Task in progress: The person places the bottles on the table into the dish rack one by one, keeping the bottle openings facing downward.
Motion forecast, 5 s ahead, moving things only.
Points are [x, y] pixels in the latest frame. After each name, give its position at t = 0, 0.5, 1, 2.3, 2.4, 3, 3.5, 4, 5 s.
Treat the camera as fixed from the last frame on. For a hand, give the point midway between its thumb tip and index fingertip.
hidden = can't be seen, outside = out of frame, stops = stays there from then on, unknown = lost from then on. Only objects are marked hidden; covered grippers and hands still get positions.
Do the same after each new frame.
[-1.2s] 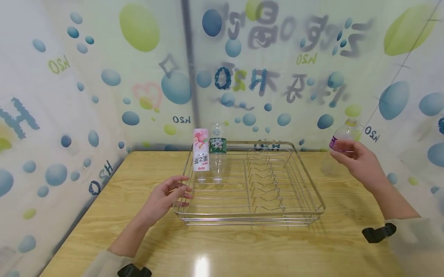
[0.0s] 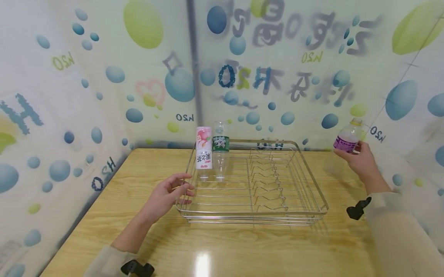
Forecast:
clear plastic bottle with purple label: [343, 148] [341, 147] [329, 143] [270, 176] [271, 177] [262, 176] [253, 173] [253, 171] [244, 160]
left hand: [186, 181] [186, 181] [185, 181] [243, 173] [245, 175] [238, 179] [226, 179] [229, 178] [232, 172]
right hand: [342, 144] [340, 143] [326, 137] [257, 178] [256, 178] [261, 175] [276, 166] [272, 161] [258, 143]

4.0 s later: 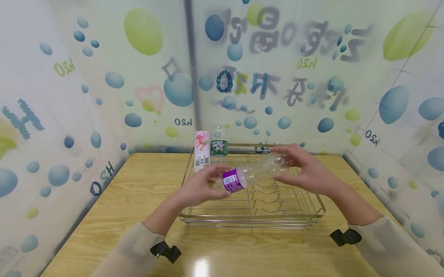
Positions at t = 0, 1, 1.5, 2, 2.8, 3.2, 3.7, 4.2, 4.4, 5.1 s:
clear plastic bottle with purple label: [250, 174] [242, 163] [242, 158] [241, 159] [245, 156] [245, 155] [245, 152] [241, 136] [241, 131] [235, 132]
left hand: [227, 181] [230, 175] [234, 173] [235, 173] [195, 176] [182, 184] [184, 186] stops
right hand: [269, 164] [255, 147] [240, 160] [238, 160] [242, 156] [242, 154] [241, 150] [237, 130] [237, 125] [233, 126]

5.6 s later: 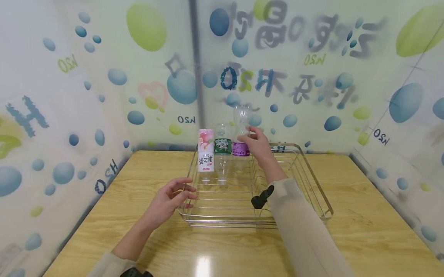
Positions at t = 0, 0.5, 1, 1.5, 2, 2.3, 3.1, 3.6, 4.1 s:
clear plastic bottle with purple label: [241, 137] [240, 146] [240, 148] stops
left hand: [187, 186] [187, 186] [187, 186] [187, 186] [187, 186] [187, 187] [188, 187] [187, 187] [186, 176]
right hand: [240, 131] [238, 139] [237, 142] [238, 143] [239, 146] unknown

